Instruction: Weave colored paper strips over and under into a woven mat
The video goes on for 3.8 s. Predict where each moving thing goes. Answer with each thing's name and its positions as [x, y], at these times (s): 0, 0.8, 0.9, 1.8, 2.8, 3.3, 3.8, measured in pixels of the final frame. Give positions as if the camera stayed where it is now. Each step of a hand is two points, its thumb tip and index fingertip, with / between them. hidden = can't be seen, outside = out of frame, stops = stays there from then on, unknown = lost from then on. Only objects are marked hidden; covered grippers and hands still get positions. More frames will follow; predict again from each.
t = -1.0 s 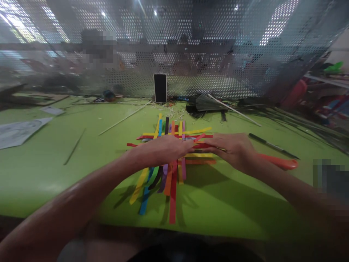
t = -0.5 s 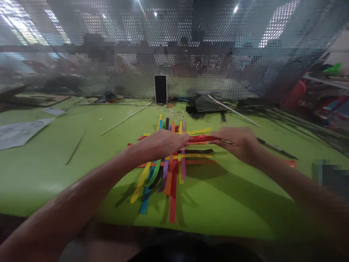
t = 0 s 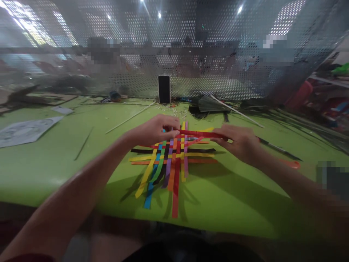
red paper strip: [202, 134] [197, 139] [197, 139] [200, 157] [204, 160] [202, 161] [198, 163]
left hand: [181, 133]/[173, 137] [179, 141]/[175, 145] [177, 142]/[174, 146] [184, 158]/[176, 162] [176, 162]/[181, 168] [177, 165]/[185, 169] [175, 163]/[182, 166]
right hand: [213, 138]/[210, 135] [212, 142]/[205, 141] [213, 140]/[207, 140] [210, 158]/[194, 149] [222, 159]/[215, 156] [224, 159]/[210, 159] [219, 162]/[207, 162]

